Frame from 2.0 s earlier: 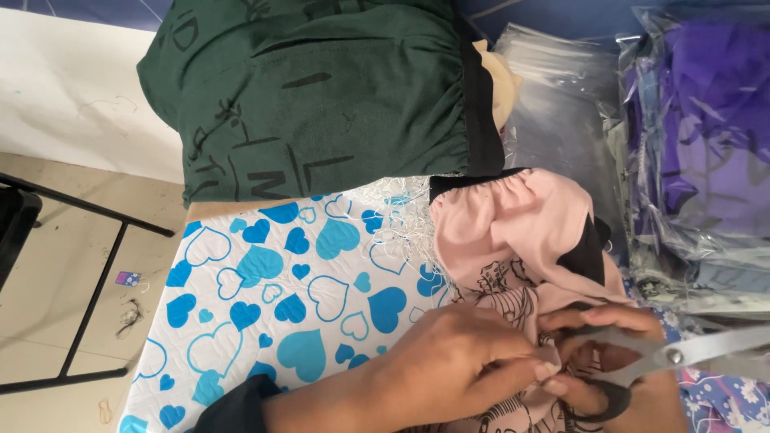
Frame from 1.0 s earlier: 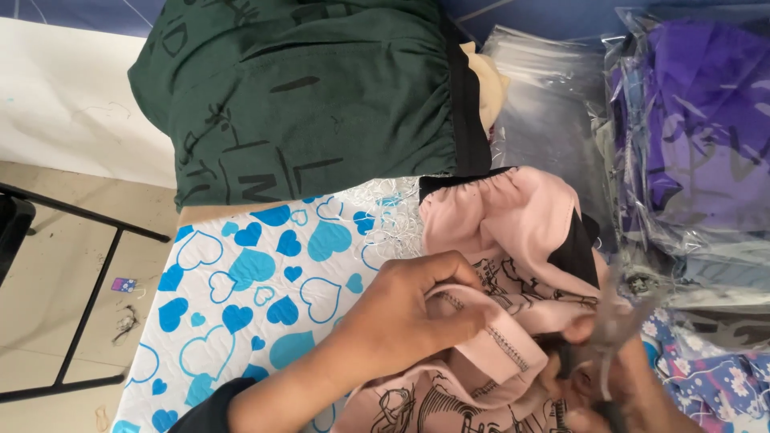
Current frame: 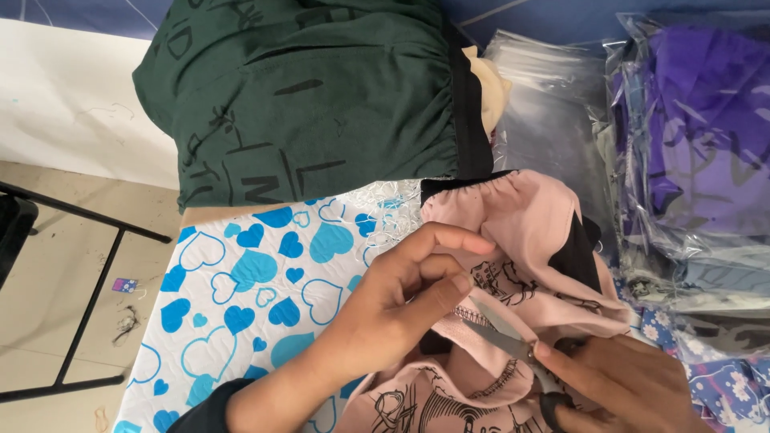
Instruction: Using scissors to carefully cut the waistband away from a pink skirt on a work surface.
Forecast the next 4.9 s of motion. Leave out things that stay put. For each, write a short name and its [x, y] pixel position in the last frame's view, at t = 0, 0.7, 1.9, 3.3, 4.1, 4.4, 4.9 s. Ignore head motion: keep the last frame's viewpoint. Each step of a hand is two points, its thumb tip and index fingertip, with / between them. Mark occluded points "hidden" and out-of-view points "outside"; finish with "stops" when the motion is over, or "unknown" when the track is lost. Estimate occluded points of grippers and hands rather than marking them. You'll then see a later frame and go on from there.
pink printed skirt with black waistband: [505, 306] [508, 307] [500, 322] [504, 323] [502, 320] [491, 324] [490, 319]
black-handled scissors: [529, 354] [529, 344] [549, 339] [678, 329] [569, 344] [531, 336] [532, 335]
left hand: [466, 277]/[492, 252] [466, 273]/[487, 250] [484, 297]/[505, 268] [457, 314]/[462, 321] [486, 287]/[482, 301] [476, 269]/[474, 291] [473, 268]/[476, 287]
right hand: [559, 377]/[542, 336] [558, 376]/[544, 336] [567, 390]/[573, 321] [589, 353]/[611, 320] [563, 388]/[579, 314] [571, 393]/[542, 328] [567, 373]/[540, 330]

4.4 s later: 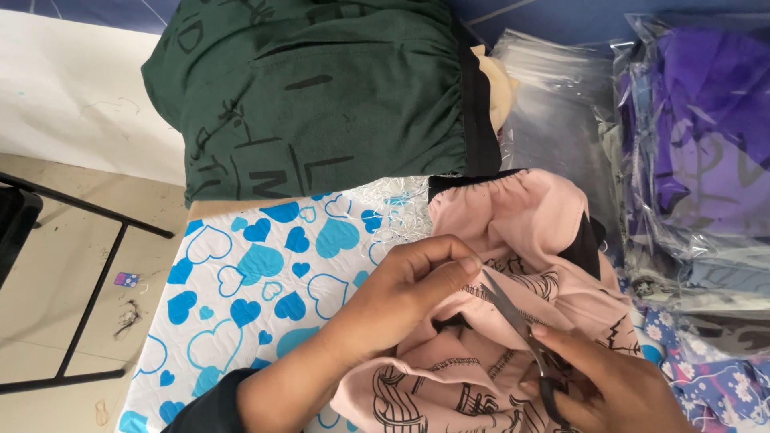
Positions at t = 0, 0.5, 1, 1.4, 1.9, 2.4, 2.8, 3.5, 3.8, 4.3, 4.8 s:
pink printed skirt with black waistband: [491, 319] [491, 314] [494, 314] [494, 316] [499, 308] [493, 315] [499, 300] [492, 318] [502, 300] [510, 301] [514, 302]
black-handled scissors: [531, 334] [531, 332] [533, 331] [538, 337] [556, 319] [541, 332] [530, 340] [533, 330] [531, 338] stops
left hand: [477, 264]/[475, 286] [474, 263]/[477, 282] [472, 264]/[476, 283] [479, 272]/[483, 291] [477, 275]/[481, 282] [476, 270]/[477, 271] [472, 262]/[478, 256] [465, 261]/[478, 256] [468, 264]/[477, 256] [471, 270]/[478, 262] [477, 276]/[483, 268]
right hand: [569, 391]/[541, 326] [566, 370]/[540, 327] [569, 364]/[542, 324] [568, 370]/[552, 319] [584, 365]/[564, 318] [576, 362]/[555, 334] [561, 364]/[543, 332] [562, 361]/[548, 327] stops

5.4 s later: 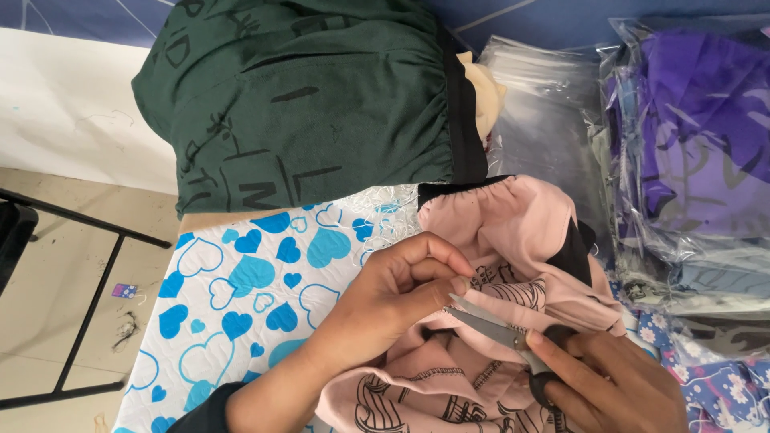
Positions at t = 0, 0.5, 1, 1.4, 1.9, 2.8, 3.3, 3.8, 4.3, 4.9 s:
pink printed skirt with black waistband: [498, 308] [492, 324] [502, 306] [507, 308] [508, 322] [488, 321] [479, 321] [480, 321] [478, 325] [487, 321]
black-handled scissors: [519, 340] [560, 344] [622, 357] [557, 373] [700, 302] [556, 337] [531, 326] [532, 326] [527, 332] [534, 328]
left hand: [461, 285]/[467, 277] [474, 304]/[481, 292] [508, 359]/[520, 355] [505, 357]/[524, 363] [472, 307]/[486, 300] [474, 288]/[471, 292] [459, 275]/[444, 288] [458, 277]/[441, 290] [461, 279]/[437, 295] [462, 281]/[437, 295]
right hand: [555, 366]/[536, 333] [546, 384]/[558, 336] [553, 378]/[568, 333] [516, 376]/[535, 346] [600, 318]/[632, 282] [576, 385]/[565, 328] [574, 361]/[543, 323] [571, 360]/[545, 326] [560, 368]/[539, 331] [568, 366]/[548, 324]

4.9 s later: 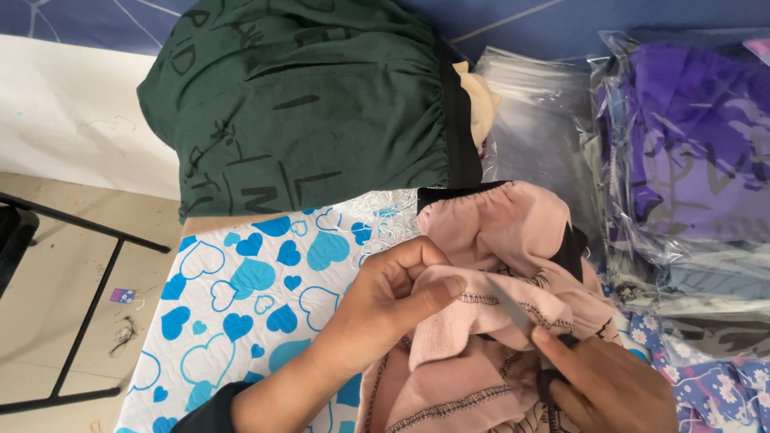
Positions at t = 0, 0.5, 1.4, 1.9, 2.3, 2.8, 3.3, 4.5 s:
pink printed skirt with black waistband: [486, 320] [482, 331] [482, 332] [482, 334] [481, 335] [486, 333] [484, 334] [493, 332]
black-handled scissors: [532, 330] [519, 340] [523, 338] [517, 338] [516, 335] [515, 331] [512, 332] [525, 332]
left hand: [461, 282]/[438, 295] [465, 294]/[457, 294] [466, 293]/[465, 286] [463, 293]/[463, 286] [464, 295]/[465, 287] [465, 293]/[463, 287] [468, 298]/[469, 290] [462, 300]/[462, 303]
right hand: [565, 367]/[545, 326] [555, 374]/[534, 336] [555, 369]/[535, 331] [552, 372]/[533, 334] [548, 370]/[530, 332] [549, 370]/[532, 329] [545, 368]/[527, 329] [561, 364]/[540, 330]

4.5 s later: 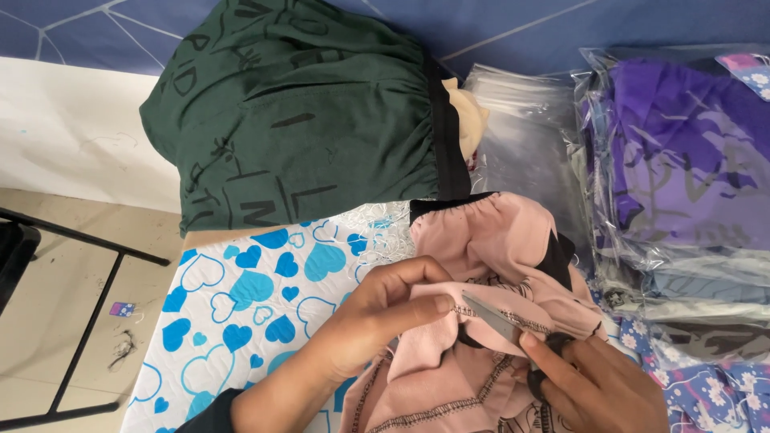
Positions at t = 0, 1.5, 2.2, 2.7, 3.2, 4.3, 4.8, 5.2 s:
black-handled scissors: [517, 334] [521, 328] [518, 327] [547, 331] [528, 350] [517, 332] [537, 326] [523, 330]
left hand: [451, 302]/[452, 305] [439, 282]/[444, 293] [431, 276]/[434, 286] [438, 272]/[437, 285] [465, 298]/[474, 303] [453, 290]/[463, 295] [450, 279]/[441, 287] [466, 302]/[438, 313]
right hand: [554, 365]/[531, 332] [562, 361]/[538, 329] [554, 357]/[532, 327] [567, 371]/[563, 327] [561, 372]/[544, 339] [547, 372]/[531, 326] [562, 372]/[551, 322] [557, 364]/[539, 330]

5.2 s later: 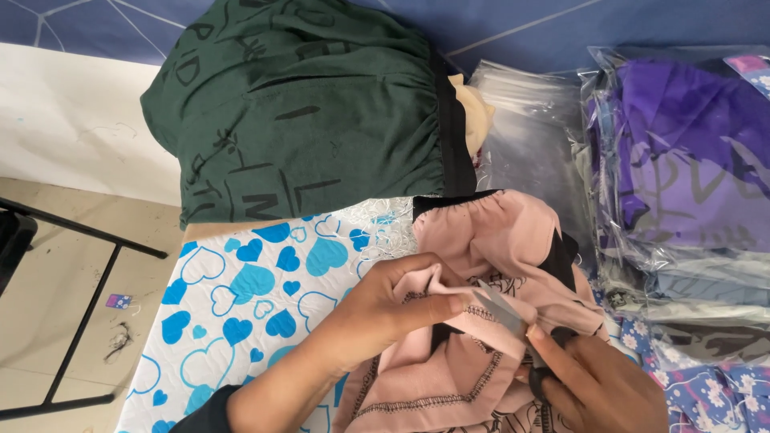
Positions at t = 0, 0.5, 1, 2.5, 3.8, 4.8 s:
pink printed skirt with black waistband: [484, 327] [483, 331] [483, 328] [488, 319] [478, 309] [484, 319]
black-handled scissors: [523, 328] [516, 329] [514, 328] [546, 316] [524, 323] [517, 330]
left hand: [469, 299]/[441, 309] [457, 288]/[441, 300] [457, 289]/[457, 290] [464, 293]/[455, 313] [457, 290]/[466, 269] [469, 298]/[465, 280]
right hand: [556, 363]/[539, 329] [542, 372]/[530, 324] [541, 386]/[530, 324] [546, 365]/[560, 309] [563, 359]/[538, 315] [556, 364]/[533, 319]

